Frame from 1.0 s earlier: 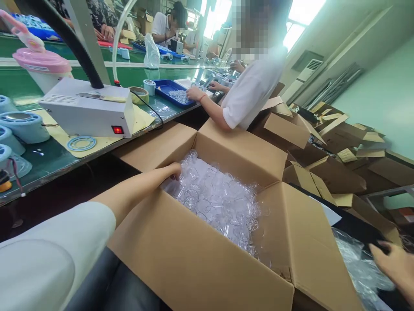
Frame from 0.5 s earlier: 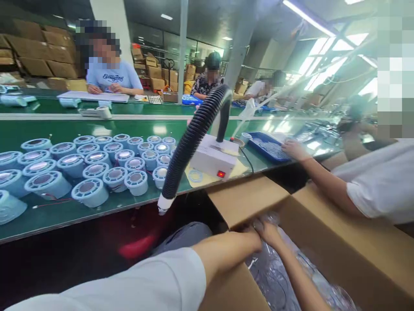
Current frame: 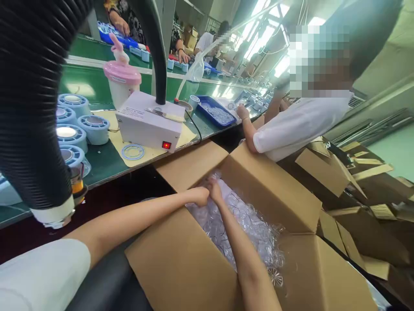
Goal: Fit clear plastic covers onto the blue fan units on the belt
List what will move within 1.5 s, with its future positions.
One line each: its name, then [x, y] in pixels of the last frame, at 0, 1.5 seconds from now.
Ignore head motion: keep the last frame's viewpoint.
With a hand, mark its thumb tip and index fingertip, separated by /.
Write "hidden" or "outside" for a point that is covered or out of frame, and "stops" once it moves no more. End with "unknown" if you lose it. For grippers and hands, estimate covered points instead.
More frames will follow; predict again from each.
right hand: [204, 183]/[206, 180] [211, 187]/[213, 190]

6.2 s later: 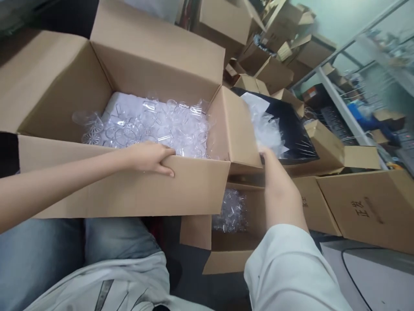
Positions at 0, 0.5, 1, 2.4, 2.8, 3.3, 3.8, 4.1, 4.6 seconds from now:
large open cardboard box of clear covers: [139, 130] [149, 136] [150, 148] [153, 146] stops
left hand: [176, 174]/[167, 163] [174, 177]/[169, 164] [172, 183]/[169, 167] unknown

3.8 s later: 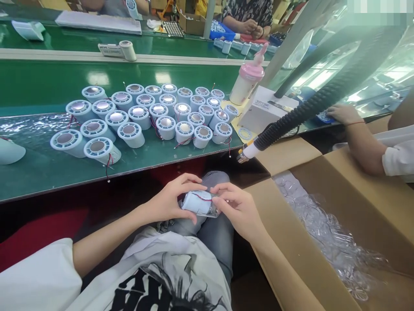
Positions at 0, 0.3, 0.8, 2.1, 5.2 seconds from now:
light blue cylindrical fan unit: [197, 203] [203, 234] [199, 310] outside [145, 70]
clear plastic cover: [206, 206] [209, 236] [211, 307] outside [145, 72]
light blue cylindrical fan unit: [166, 127] [166, 127] [166, 127] [166, 127] [157, 150]
left hand: [199, 225]/[207, 190] [201, 241]/[209, 201] [196, 292]/[208, 224] [195, 308]/[209, 244] [154, 160]/[152, 141]
right hand: [213, 198]/[215, 213] [219, 216]/[220, 226] [214, 278]/[214, 244] [220, 243]/[212, 256] [250, 199]/[234, 185]

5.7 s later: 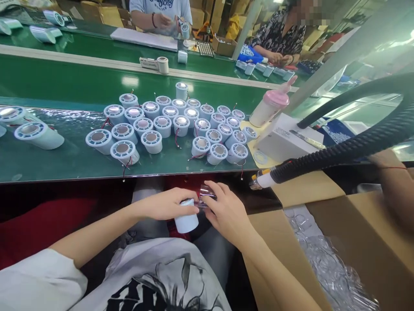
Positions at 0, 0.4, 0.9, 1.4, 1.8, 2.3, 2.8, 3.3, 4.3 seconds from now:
light blue cylindrical fan unit: [186, 218] [199, 207] [201, 208] [205, 217] [209, 218] [211, 219] [209, 214] [249, 195] [249, 226]
clear plastic cover: [207, 194] [208, 210] [209, 210] [212, 218] [215, 220] [216, 221] [214, 216] [242, 196] [241, 227]
left hand: [199, 209]/[197, 209] [201, 228]/[208, 196] [201, 226]/[209, 190] [197, 241]/[212, 196] [199, 243]/[216, 199] [199, 241]/[220, 204] [200, 233]/[212, 195] [230, 202]/[250, 175] [217, 251]/[236, 204]
right hand: [208, 207]/[199, 201] [212, 204]/[216, 216] [211, 227]/[211, 207] [219, 233]/[217, 206] [225, 216]/[219, 207] [224, 197]/[214, 221] [228, 229]/[217, 202] [245, 206]/[243, 194] [246, 244]/[246, 210]

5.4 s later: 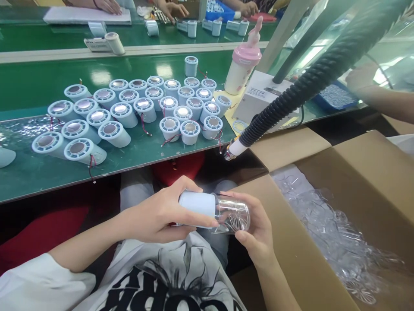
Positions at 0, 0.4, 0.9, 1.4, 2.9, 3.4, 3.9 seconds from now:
light blue cylindrical fan unit: [196, 207] [190, 207] [191, 204] [188, 209] [145, 57] [149, 64] [149, 64]
clear plastic cover: [231, 215] [223, 214] [211, 208] [194, 209] hidden [150, 67] [150, 67]
light blue cylindrical fan unit: [170, 129] [170, 129] [170, 129] [170, 129] [170, 129] [167, 130] [165, 167]
left hand: [191, 224]/[213, 226] [187, 222]/[210, 212] [191, 229]/[201, 192] [191, 219]/[199, 184] [173, 58]/[165, 63] [173, 143]/[168, 128] [161, 145]/[172, 156]
right hand: [237, 231]/[234, 196] [227, 233]/[229, 197] [214, 222]/[209, 189] [210, 204]/[201, 189] unknown

